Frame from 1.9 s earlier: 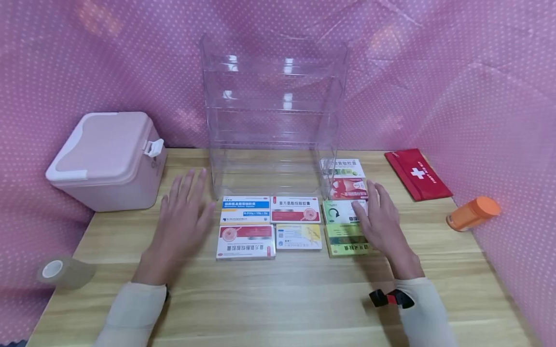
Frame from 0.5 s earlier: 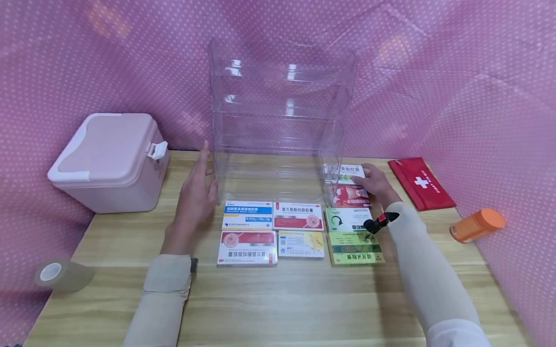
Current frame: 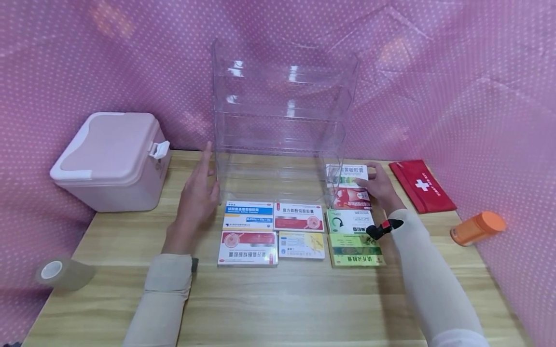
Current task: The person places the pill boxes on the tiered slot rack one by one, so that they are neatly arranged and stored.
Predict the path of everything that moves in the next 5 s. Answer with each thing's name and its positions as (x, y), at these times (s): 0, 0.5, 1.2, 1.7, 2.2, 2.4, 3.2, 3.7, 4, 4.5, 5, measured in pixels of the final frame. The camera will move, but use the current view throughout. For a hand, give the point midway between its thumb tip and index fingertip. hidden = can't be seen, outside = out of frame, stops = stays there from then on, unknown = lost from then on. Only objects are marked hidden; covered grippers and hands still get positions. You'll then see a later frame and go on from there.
white pill box with green picture strip: (347, 175) (350, 176) (357, 175) (360, 175) (362, 174) (363, 173) (365, 171) (367, 167) (369, 165) (374, 159) (382, 149)
right hand: (356, 171) (363, 170) (371, 170) (375, 170) (378, 170) (380, 169) (382, 168) (385, 164) (386, 162) (391, 156) (400, 150)

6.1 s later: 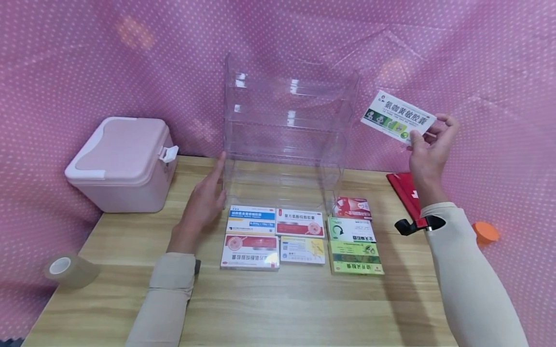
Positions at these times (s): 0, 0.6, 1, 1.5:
white pill box with green picture strip: (398, 119) (387, 104) (374, 91) (352, 81)
right hand: (419, 123) (408, 108) (393, 94) (373, 82)

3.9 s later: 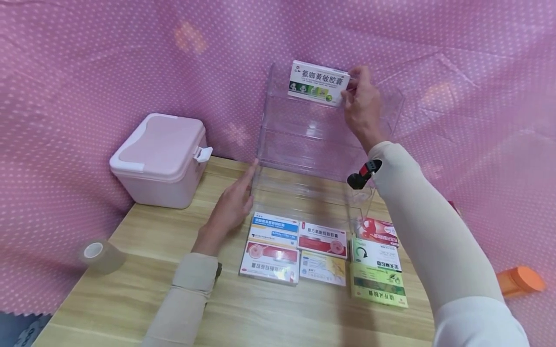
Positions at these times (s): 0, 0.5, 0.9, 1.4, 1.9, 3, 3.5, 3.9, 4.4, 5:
white pill box with green picture strip: (318, 83) (302, 80) stops
right hand: (342, 84) (328, 82) (330, 83) (384, 94) (407, 171) (390, 229) (388, 227) (391, 229) (395, 229) (398, 228)

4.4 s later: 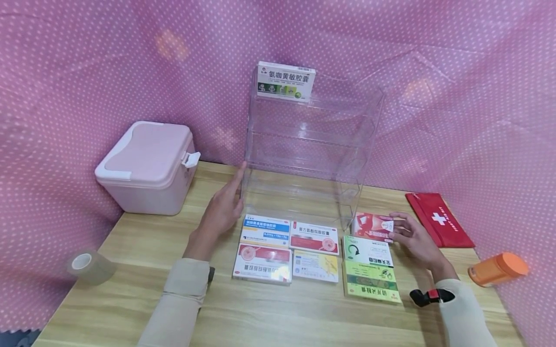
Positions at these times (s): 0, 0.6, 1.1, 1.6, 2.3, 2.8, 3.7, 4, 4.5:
red pill box: (374, 227) (375, 225) (375, 225) (378, 221) (379, 217) (382, 214) (392, 199) (391, 193) (394, 171)
right hand: (384, 224) (386, 223) (387, 222) (390, 219) (391, 215) (394, 211) (405, 196) (405, 190) (409, 167)

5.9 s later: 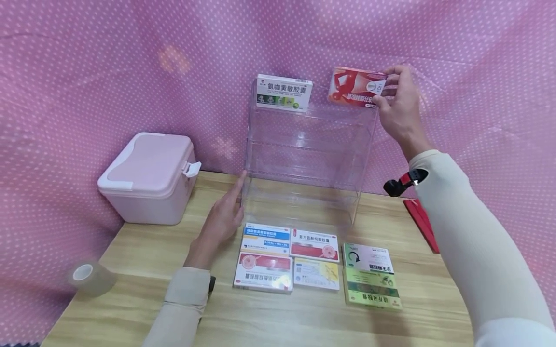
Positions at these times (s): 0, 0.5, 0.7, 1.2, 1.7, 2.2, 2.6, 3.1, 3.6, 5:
red pill box: (357, 88) (336, 96) (335, 98) stops
white and green pill box with circular arrow: (368, 258) (368, 258) (368, 258) (368, 258) (368, 258) (368, 258) (367, 261) (371, 262) (371, 260) (379, 244)
right hand: (373, 86) (354, 93) (355, 94) (358, 99) (389, 156) (379, 246) (379, 261) (384, 260) (384, 259) (393, 243)

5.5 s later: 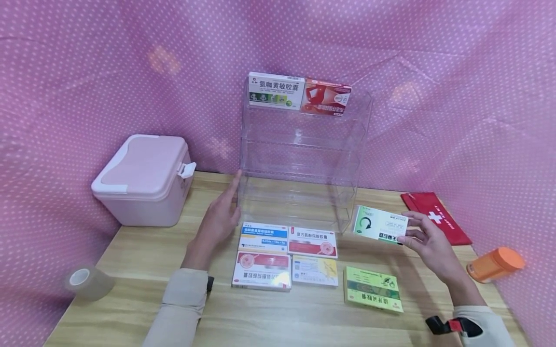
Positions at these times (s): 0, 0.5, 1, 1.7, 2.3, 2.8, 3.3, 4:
white and green pill box with circular arrow: (380, 226) (384, 211) (379, 192) (357, 159) (340, 114) (322, 114) (293, 126) (271, 125)
right hand: (395, 227) (397, 213) (396, 195) (375, 160) (359, 118) (340, 113) (309, 124) (290, 125)

